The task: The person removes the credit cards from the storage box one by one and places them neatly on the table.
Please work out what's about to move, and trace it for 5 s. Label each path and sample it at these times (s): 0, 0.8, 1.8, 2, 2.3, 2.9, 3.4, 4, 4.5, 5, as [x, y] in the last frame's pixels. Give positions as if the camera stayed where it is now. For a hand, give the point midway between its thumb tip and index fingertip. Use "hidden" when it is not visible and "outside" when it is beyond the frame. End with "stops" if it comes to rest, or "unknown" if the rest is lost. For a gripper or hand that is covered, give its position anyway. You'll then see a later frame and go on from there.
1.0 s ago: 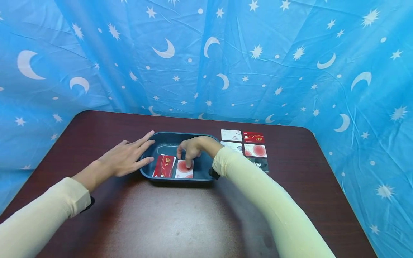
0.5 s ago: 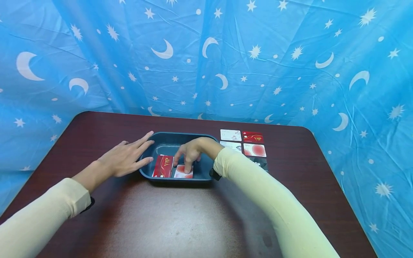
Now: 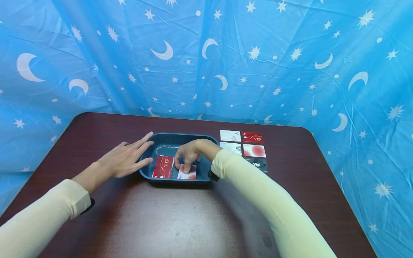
white card with red circle: [187, 171] [190, 169] [192, 149] [196, 147] [205, 151] [228, 158] [241, 170] [236, 180] stops
right hand: [177, 172] [181, 163] [187, 140] [192, 138] [201, 141] [224, 149] [238, 163] [236, 174] [233, 176] [232, 175]

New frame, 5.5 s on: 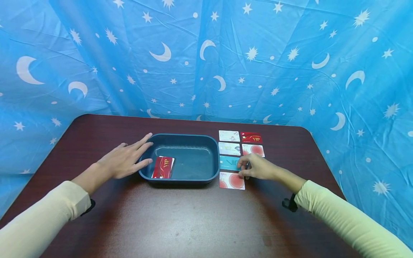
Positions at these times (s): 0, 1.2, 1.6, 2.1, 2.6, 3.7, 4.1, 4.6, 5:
right hand: [233, 173] [197, 140] [184, 140] [172, 147] [161, 152] [157, 158] stops

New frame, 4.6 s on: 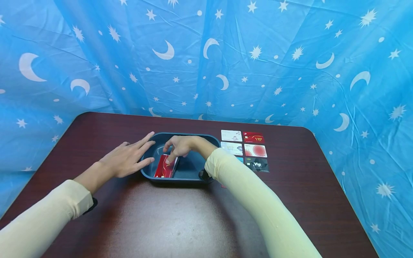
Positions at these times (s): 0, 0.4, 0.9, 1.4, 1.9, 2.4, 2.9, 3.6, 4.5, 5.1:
red VIP card: [165, 166] [165, 166] [164, 165] [166, 163] [171, 161] [187, 163] [203, 160] [222, 139] [250, 143] [259, 164]
right hand: [159, 157] [161, 157] [160, 156] [164, 154] [173, 153] [188, 154] [201, 150] [216, 126] [250, 137] [261, 158]

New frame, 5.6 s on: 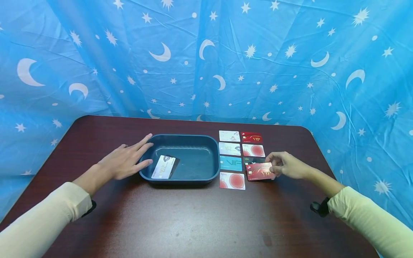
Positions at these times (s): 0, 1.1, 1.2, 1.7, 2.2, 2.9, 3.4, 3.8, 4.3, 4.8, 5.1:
red VIP card: [260, 171] [262, 180] [261, 180] [256, 182] stops
right hand: [263, 168] [262, 178] [262, 178] [260, 168] [223, 143] [177, 141] [167, 151] [161, 156] [157, 157] stops

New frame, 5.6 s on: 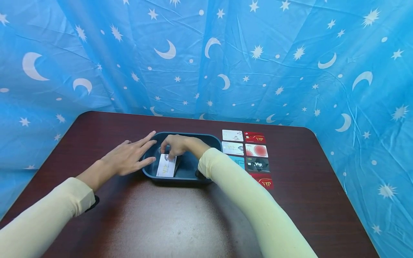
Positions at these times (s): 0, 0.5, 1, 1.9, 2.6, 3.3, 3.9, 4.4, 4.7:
white VIP card: [166, 166] [169, 165] [180, 166] [197, 167] [208, 165] [220, 167] [235, 181] [239, 195] [239, 198]
right hand: [159, 157] [161, 157] [170, 155] [195, 161] [208, 159] [224, 163] [237, 175] [240, 189] [241, 193]

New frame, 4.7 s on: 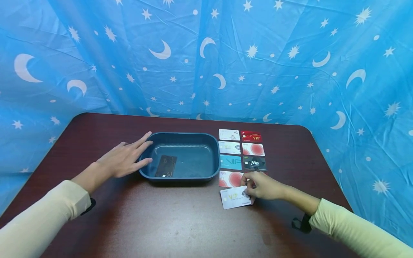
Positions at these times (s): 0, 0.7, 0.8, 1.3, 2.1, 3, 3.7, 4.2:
right hand: [238, 192] [237, 197] [237, 197] [238, 197] [218, 152] [179, 143] [166, 148] [161, 151]

